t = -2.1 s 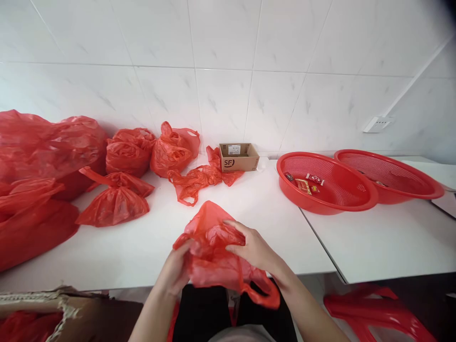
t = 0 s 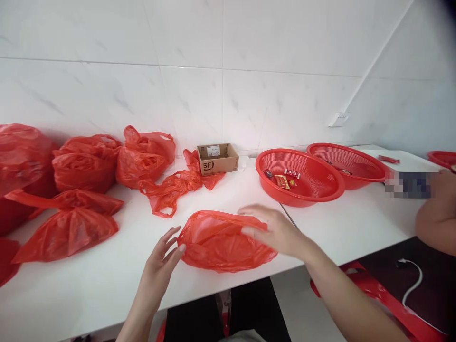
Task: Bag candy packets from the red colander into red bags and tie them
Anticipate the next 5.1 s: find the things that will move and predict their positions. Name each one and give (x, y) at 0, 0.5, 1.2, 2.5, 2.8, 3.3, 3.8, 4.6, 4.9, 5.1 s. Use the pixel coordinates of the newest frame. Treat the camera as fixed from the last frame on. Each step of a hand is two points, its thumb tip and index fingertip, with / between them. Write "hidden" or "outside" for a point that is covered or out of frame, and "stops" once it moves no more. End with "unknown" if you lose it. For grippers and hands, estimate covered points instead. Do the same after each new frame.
red plastic bag: (224, 242) (237, 248) (231, 263) (225, 246) (225, 243) (225, 249) (226, 248) (223, 252) (219, 257) (215, 254)
yellow and red snack packet: (282, 181) (279, 183) (274, 186) (238, 243) stops
red polka-dot candy packet: hidden (258, 189) (258, 189) (258, 189) (261, 188) (230, 228) (211, 254) stops
small dark candy packet: (269, 174) (269, 174) (269, 174) (269, 174) (269, 174) (269, 174) (259, 181) (261, 189) (217, 246) (219, 239)
left hand: (184, 243)/(180, 228) (197, 250)/(195, 235) (191, 254)/(191, 238) (187, 255)/(172, 239) (189, 251)/(175, 237) (194, 254)/(188, 238) (185, 258)/(174, 240) (186, 255)/(176, 240) (183, 259)/(174, 241) (183, 265)/(175, 241)
right hand: (247, 225)/(240, 210) (272, 201)/(267, 189) (275, 186)/(275, 188) (259, 197)/(254, 194) (263, 192)/(261, 194) (235, 237)/(230, 228) (260, 186)/(256, 180) (260, 181)/(255, 181) (222, 236)/(213, 236) (225, 228)/(216, 227)

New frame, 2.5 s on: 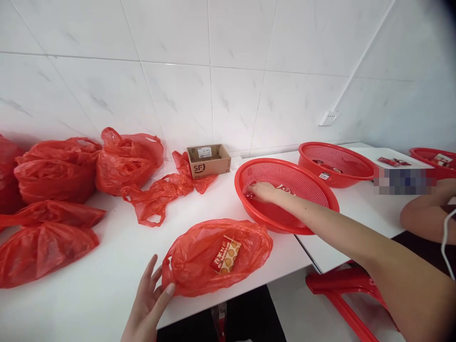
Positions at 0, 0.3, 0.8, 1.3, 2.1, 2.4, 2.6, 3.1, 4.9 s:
red plastic bag: (216, 256) (216, 253) (216, 259) (216, 260) (214, 263) (209, 269) stops
red polka-dot candy packet: (249, 193) (253, 191) (220, 239) (199, 269) stops
small dark candy packet: (256, 186) (256, 186) (256, 186) (250, 184) (252, 194) (207, 258) (209, 250) (209, 250) hidden
red and white candy packet: (286, 190) (286, 190) (286, 190) (286, 190) (286, 190) (286, 190) (286, 190) (283, 189) (211, 250)
left hand: (172, 272)/(157, 252) (175, 267)/(161, 250) (180, 271)/(176, 249) (169, 276)/(158, 255) (171, 272)/(162, 253) (168, 277)/(159, 255) (167, 285)/(159, 256) (164, 285)/(147, 261) (161, 297)/(164, 279)
right hand: (251, 200)/(247, 197) (255, 195)/(254, 197) (225, 248)/(220, 238) (252, 189)/(248, 182) (251, 186)/(246, 185) (212, 246)/(203, 246) (215, 236)/(206, 236) (284, 200)/(276, 187) unknown

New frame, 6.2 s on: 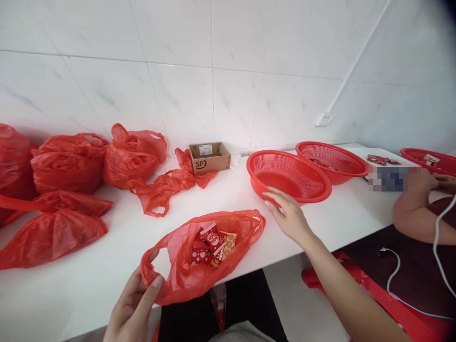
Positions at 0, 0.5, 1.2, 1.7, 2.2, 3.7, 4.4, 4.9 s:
red plastic bag: (207, 254) (196, 232) (190, 229) (187, 253) (192, 248) (207, 237) (209, 226) (208, 218)
left hand: (162, 273)/(157, 252) (117, 208)/(125, 198) (144, 177)/(153, 175) (196, 189)/(188, 207) (193, 183)/(190, 202) (182, 215)/(191, 206) (189, 209)/(193, 203) (185, 200)/(187, 210)
right hand: (268, 205)/(262, 196) (262, 174)/(257, 170) (243, 162)/(234, 150) (188, 194)/(170, 186) (206, 190)/(200, 190) (218, 201)/(218, 205) (221, 199)/(222, 202) (222, 191)/(228, 198)

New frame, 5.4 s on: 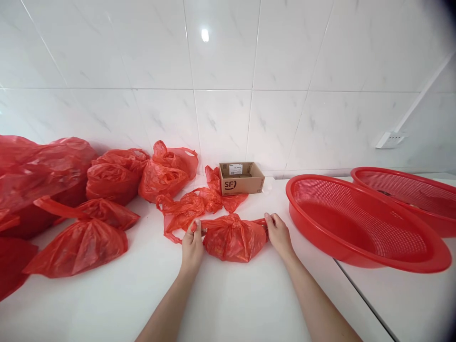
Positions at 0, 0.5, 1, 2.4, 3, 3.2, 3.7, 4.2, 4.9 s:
red plastic bag: (234, 238) (235, 247) (234, 253) (236, 254) (234, 258) (232, 255) (250, 248) (251, 261) (56, 276)
left hand: (199, 220)/(204, 234) (218, 223)/(221, 231) (216, 236)/(218, 242) (228, 239)/(225, 224) (222, 226)/(224, 236) (218, 225)/(210, 243) (205, 218)/(210, 219) (254, 236)/(248, 242) (59, 248)/(68, 243)
right hand: (267, 214)/(271, 226) (242, 233)/(246, 234) (243, 237)/(245, 238) (241, 238)/(242, 238) (251, 222)/(248, 223) (260, 217)/(256, 218) (273, 212)/(270, 212) (277, 211)/(275, 211) (267, 216)/(266, 215)

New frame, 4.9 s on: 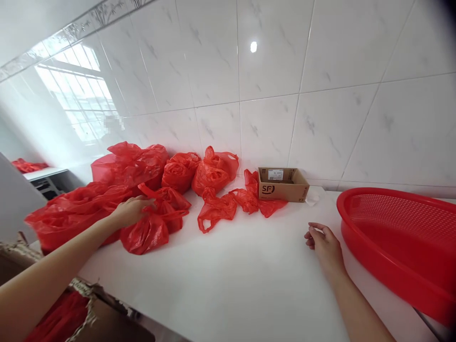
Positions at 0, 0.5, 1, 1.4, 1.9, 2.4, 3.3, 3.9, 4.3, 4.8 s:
red plastic bag: (146, 231) (143, 228) (152, 217) (151, 222) stops
red colander with white label: outside outside outside outside outside outside (342, 198) (355, 249) (429, 257) (433, 260)
left hand: (149, 213)/(153, 212) (157, 248)/(153, 248) (171, 219)/(168, 215) (225, 244)/(225, 243) (287, 243)/(284, 232) (287, 246)/(284, 236) unknown
right hand: (309, 227)/(308, 226) (307, 227)/(306, 226) (307, 227)/(306, 225) (305, 226)/(303, 225) (358, 223)/(353, 207) outside (427, 264)/(389, 261) (410, 327)/(359, 303) (376, 274)/(362, 255) (269, 239)/(264, 236)

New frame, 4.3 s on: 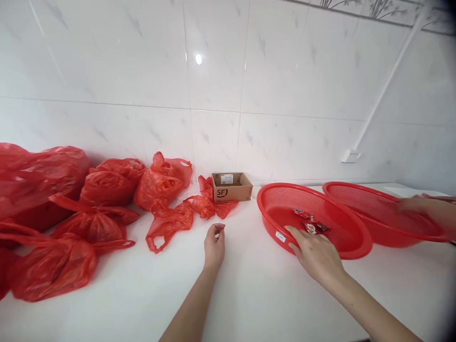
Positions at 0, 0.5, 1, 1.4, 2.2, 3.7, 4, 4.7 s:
red plastic bag: (168, 222) (169, 219) (194, 223) (207, 236) (212, 236) (219, 251) (212, 244) (209, 241)
left hand: (222, 230)/(225, 228) (172, 228)/(176, 225) (188, 236)/(187, 231) (202, 230)/(197, 222) (181, 218)/(178, 217) (200, 232)/(203, 230) unknown
right hand: (294, 240)/(287, 231) (228, 239)/(223, 237) (218, 238)/(217, 225) (224, 230)/(222, 221) (241, 216)/(243, 215) (234, 233)/(232, 219) (241, 229)/(240, 219) (238, 239)/(229, 236)

